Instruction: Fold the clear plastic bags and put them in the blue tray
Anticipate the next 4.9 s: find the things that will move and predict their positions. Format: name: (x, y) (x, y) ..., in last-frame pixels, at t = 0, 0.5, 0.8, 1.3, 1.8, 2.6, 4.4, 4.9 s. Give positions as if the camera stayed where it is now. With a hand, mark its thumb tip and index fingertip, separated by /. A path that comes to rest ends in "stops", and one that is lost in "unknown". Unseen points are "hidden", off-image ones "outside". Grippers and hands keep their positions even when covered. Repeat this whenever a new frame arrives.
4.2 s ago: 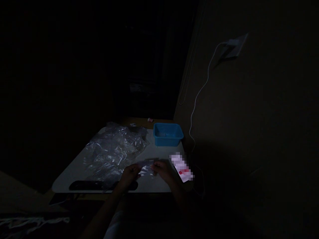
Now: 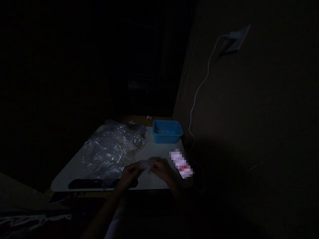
small folded clear plastic bag: (146, 164) (146, 167) (146, 165) (146, 165) (147, 166) (150, 169) hidden hidden
left hand: (143, 167)/(142, 167) (146, 169)/(146, 167) (144, 166)/(143, 168) (143, 165)/(141, 170) (143, 167)/(143, 169) (149, 162)/(150, 163) (142, 139)/(144, 137) (142, 139)/(144, 137)

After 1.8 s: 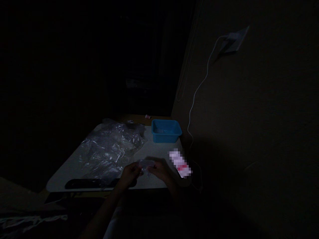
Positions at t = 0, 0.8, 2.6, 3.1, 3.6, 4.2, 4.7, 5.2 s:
clear plastic bag: hidden hidden hidden hidden (129, 138) (119, 147) (120, 153) (127, 147)
left hand: (142, 166)/(142, 168) (148, 162)/(148, 162) (141, 138)/(142, 136) (140, 139)/(143, 136) (133, 140)/(136, 138) (104, 147)/(105, 144) (111, 144)/(113, 145) (127, 133)/(127, 133)

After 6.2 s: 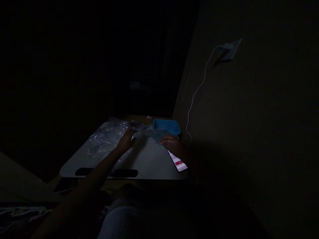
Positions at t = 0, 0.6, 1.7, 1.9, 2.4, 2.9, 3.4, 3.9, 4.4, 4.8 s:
clear plastic bag: (149, 139) (156, 154) (154, 157) (154, 157) (155, 156) (155, 157) (155, 156) (154, 158) stops
right hand: (161, 144)/(159, 144) (158, 179)/(156, 173) (159, 170)/(156, 163) (159, 170)/(156, 163) (157, 169)/(159, 158) (156, 170)/(160, 158) (158, 165)/(158, 155) (159, 150)/(159, 144) (153, 158)/(151, 152) (153, 151)/(152, 144)

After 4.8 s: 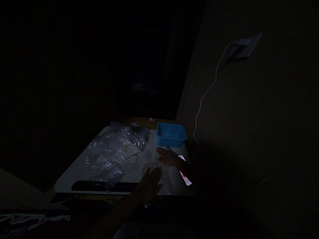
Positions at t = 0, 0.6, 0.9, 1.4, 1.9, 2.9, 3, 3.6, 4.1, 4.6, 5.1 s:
left hand: (162, 186)/(164, 173) (162, 186)/(164, 173) (162, 182)/(163, 169) (161, 175)/(164, 165) (146, 159)/(145, 152) (145, 167)/(149, 161) (145, 167)/(148, 162) (146, 168)/(148, 164) (146, 167)/(148, 162) (147, 168)/(148, 163) (148, 170)/(149, 166)
right hand: (158, 159)/(156, 151) (157, 158)/(154, 152) (165, 166)/(163, 156) (162, 178)/(162, 166) (162, 178)/(162, 166) (162, 179)/(162, 165) (162, 178)/(162, 165) (153, 172)/(152, 161) (152, 172)/(151, 163) (155, 169)/(155, 162) (156, 170)/(155, 163)

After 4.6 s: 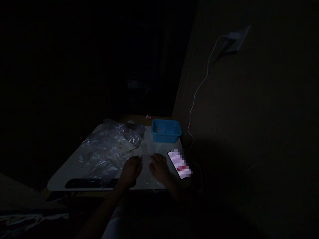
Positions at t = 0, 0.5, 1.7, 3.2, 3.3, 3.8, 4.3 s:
right hand: (150, 165)/(149, 158) (151, 165)/(149, 159) (156, 159)/(153, 154) (146, 160)/(141, 157) (147, 158)/(142, 155) (160, 160)/(156, 156) (157, 161)/(152, 156)

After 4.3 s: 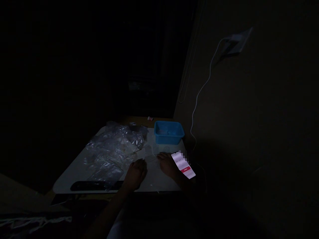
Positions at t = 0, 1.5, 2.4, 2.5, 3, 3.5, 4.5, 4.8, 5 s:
left hand: (145, 168)/(148, 164) (138, 196)/(146, 181) (140, 188)/(146, 180) (141, 189)/(145, 177) (141, 179)/(146, 175) (140, 177)/(144, 174) (141, 168)/(142, 170) (142, 170)/(144, 167) (143, 172)/(143, 170)
right hand: (161, 163)/(156, 158) (166, 193)/(162, 175) (169, 182)/(163, 180) (169, 181)/(164, 181) (168, 181)/(165, 176) (169, 177)/(164, 174) (168, 169)/(167, 170) stops

